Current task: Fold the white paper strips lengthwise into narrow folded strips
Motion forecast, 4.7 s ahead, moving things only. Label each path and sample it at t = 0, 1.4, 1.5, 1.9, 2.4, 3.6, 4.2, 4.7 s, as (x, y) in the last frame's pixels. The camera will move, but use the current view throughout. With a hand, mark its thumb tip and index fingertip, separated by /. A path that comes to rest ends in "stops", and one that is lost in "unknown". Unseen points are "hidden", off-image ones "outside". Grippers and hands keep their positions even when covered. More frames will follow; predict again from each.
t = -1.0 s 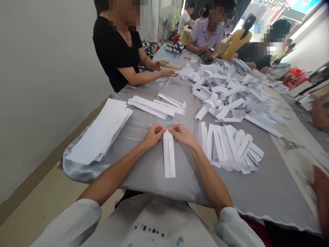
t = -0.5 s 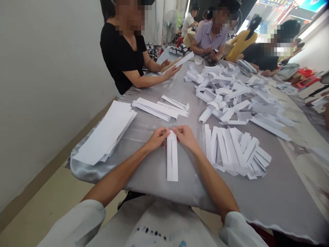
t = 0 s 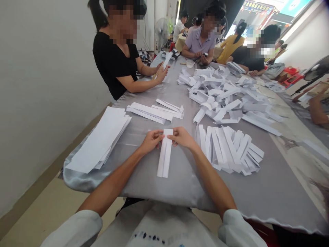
white folded paper strip with bent end: (166, 153) (211, 142) (211, 142) hidden hidden hidden hidden hidden
long white paper strip: (98, 139) (103, 122) (118, 116) (160, 110) (169, 104) (155, 113) (161, 116) (171, 108)
left hand: (165, 136)/(165, 134) (108, 131)/(108, 124) (113, 126)/(114, 117) (149, 101)/(147, 92) (171, 97)/(162, 80) (137, 86)/(157, 92) (160, 93)/(160, 97) (170, 108)/(168, 113)
right hand: (164, 137)/(169, 138) (234, 134)/(249, 126) (224, 130)/(241, 118) (164, 118)/(170, 106) (168, 117)/(176, 102) (149, 134)/(159, 118) (160, 120)/(162, 124) (163, 115)/(165, 112)

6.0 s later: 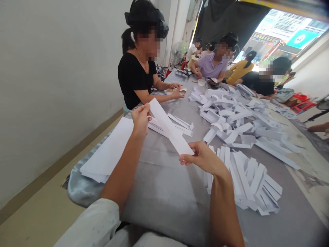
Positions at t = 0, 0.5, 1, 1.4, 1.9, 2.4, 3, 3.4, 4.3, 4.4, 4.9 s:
long white paper strip: (171, 130) (180, 131) (188, 141) (191, 147) (198, 145) (189, 139) (186, 153) (191, 152) (189, 158) (190, 158) (192, 163)
left hand: (152, 100)/(149, 106) (176, 114)/(174, 113) (192, 122)/(190, 121) (193, 119)/(196, 121) (192, 120)/(197, 123) (192, 122)/(195, 122) (180, 113)/(184, 125) (193, 121)/(188, 135) (194, 123)/(190, 121) stops
right hand: (179, 158)/(181, 159) (182, 147)/(187, 133) (191, 133)/(190, 130) (194, 134)/(191, 131) (196, 136)/(207, 118) (189, 134)/(199, 119) (187, 135)/(186, 136) (191, 130)/(193, 142) (198, 127)/(196, 144) (197, 127)/(196, 143) (193, 128)/(197, 142)

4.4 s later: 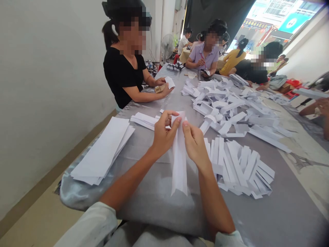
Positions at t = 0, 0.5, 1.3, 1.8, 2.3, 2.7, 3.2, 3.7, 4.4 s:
long white paper strip: (179, 152) (181, 157) (158, 134) (159, 134) (155, 131) (153, 130) (151, 129) (159, 127) (161, 164)
left hand: (182, 118)/(179, 117) (182, 118)/(179, 116) (146, 100)/(141, 101) (142, 100)/(140, 104) (137, 99)/(136, 102) (138, 97)/(137, 101) (133, 98)/(131, 103) (143, 104)/(142, 105) (135, 160)/(144, 155)
right hand: (184, 121)/(185, 137) (180, 121)/(186, 135) (163, 149)/(172, 155) (163, 149)/(161, 146) (161, 153)/(163, 153) (156, 150)/(163, 154) (156, 144)/(157, 131) (174, 147)/(175, 148) (187, 169)/(183, 170)

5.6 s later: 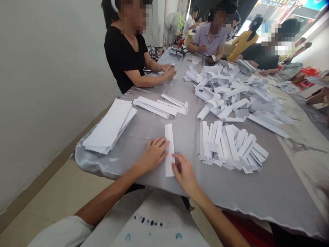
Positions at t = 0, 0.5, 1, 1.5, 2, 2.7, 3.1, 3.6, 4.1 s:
left hand: (167, 152)/(170, 142) (171, 151)/(175, 144) (162, 146)/(174, 143) (159, 147)/(173, 143) (164, 146)/(174, 144) (172, 137)/(169, 133) (171, 125)/(165, 122) (179, 145)/(171, 136) (181, 135)/(176, 133)
right hand: (174, 163)/(171, 156) (179, 163)/(175, 155) (181, 155)/(172, 145) (171, 156)/(168, 153) (170, 179)/(166, 172) (170, 181)/(165, 173) (170, 181)/(165, 172) (171, 181)/(164, 172) (171, 184)/(164, 172)

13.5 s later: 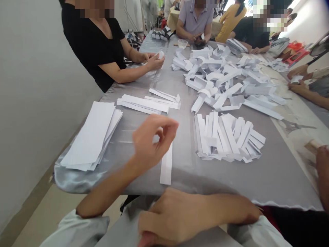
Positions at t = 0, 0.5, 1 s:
long white paper strip: (167, 158) (165, 154) (171, 117)
right hand: outside/(144, 233) (167, 169)/(169, 156) (174, 133)/(172, 127)

